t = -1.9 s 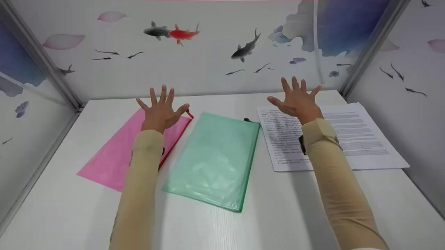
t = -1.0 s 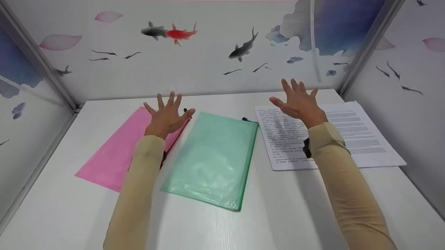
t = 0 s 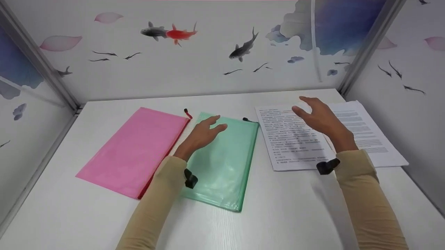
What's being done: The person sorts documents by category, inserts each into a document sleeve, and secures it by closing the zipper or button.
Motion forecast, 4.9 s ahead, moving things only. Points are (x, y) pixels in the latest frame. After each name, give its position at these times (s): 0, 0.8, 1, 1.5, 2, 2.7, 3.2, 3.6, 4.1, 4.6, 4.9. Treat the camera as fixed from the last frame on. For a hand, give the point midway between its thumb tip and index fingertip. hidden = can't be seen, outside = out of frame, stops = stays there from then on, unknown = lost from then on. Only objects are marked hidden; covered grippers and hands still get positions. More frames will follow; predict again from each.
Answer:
white document with Chinese text: (294, 136) (294, 136) (294, 136) (294, 136) (294, 136) (294, 137) (293, 139) (294, 141) (296, 134) (298, 125) (299, 124)
left hand: (226, 122) (257, 135) (260, 137) (267, 144) (271, 146) (269, 146) (272, 146) (273, 146) (269, 146) stops
right hand: (298, 104) (318, 115) (318, 119) (327, 127) (330, 136) (332, 138) (331, 141) (326, 144) (326, 138) (328, 132) (328, 131)

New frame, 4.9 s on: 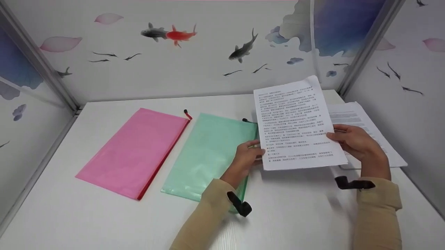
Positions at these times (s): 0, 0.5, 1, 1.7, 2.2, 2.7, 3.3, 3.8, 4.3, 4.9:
green translucent zipper sleeve: (214, 160) (214, 160) (214, 160) (214, 160) (214, 160) (214, 160) (207, 160) (212, 156) (211, 151) (208, 148)
white document with Chinese text: (296, 124) (291, 123) (294, 116) (294, 116) (295, 116) (295, 116) (295, 116) (293, 118) (285, 114) (271, 123)
left hand: (266, 146) (259, 143) (249, 148) (244, 160) (244, 165) (244, 170) (243, 163) (242, 152) (232, 142) (226, 135)
right hand: (326, 131) (322, 129) (325, 125) (325, 125) (325, 125) (325, 125) (325, 125) (326, 125) (320, 124) (306, 129)

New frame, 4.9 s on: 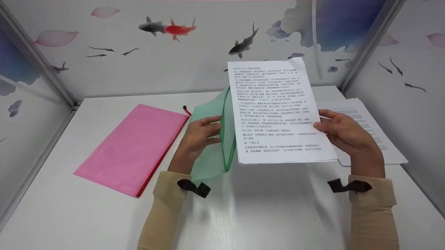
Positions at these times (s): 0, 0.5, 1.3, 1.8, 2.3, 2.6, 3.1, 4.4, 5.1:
green translucent zipper sleeve: (209, 132) (210, 114) (212, 118) (212, 118) (212, 116) (210, 117) (210, 120) stops
white document with Chinese text: (277, 111) (276, 112) (282, 116) (278, 108) (276, 110) (276, 110) (278, 112) (269, 114) (259, 113)
left hand: (225, 122) (224, 107) (231, 111) (232, 112) (230, 110) (232, 111) stops
right hand: (313, 121) (313, 121) (317, 118) (312, 114) (309, 115) (308, 114) (313, 110) (301, 109) (292, 113)

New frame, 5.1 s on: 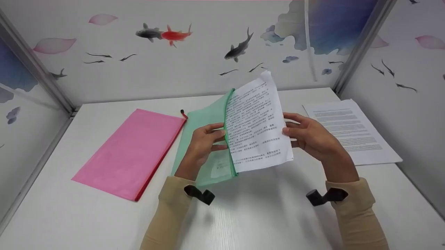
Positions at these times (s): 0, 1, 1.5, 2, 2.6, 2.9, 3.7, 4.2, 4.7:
white document with Chinese text: (251, 128) (239, 132) (236, 133) (231, 136) (220, 140) stops
right hand: (281, 124) (261, 128) (254, 131) (245, 131) (238, 135) (236, 136) (241, 134) (245, 125) (246, 104)

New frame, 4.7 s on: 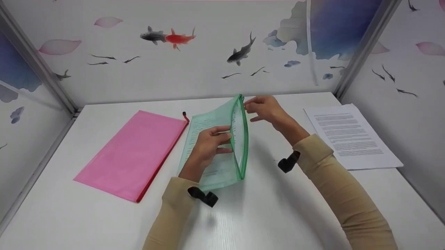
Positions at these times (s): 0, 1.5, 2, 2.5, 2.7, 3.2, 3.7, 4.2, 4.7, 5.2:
left hand: (234, 132) (236, 133) (238, 137) (239, 138) (241, 138) (248, 125) (247, 117) (250, 112) stops
right hand: (248, 107) (245, 98) (246, 97) (244, 96) stops

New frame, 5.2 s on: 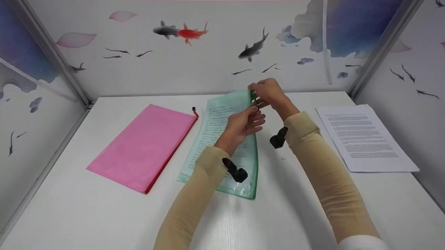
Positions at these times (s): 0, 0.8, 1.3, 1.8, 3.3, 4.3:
green translucent zipper sleeve: (223, 144) (224, 141) (225, 140) (226, 138) (232, 130) (239, 129)
white document with Chinese text: (225, 144) (224, 141) (225, 140) (227, 138) (232, 130) (239, 130)
left hand: (261, 111) (262, 123) (261, 135) (261, 153) (259, 188) (260, 213)
right hand: (253, 91) (255, 87) (257, 86) (258, 83) (265, 77) (272, 73)

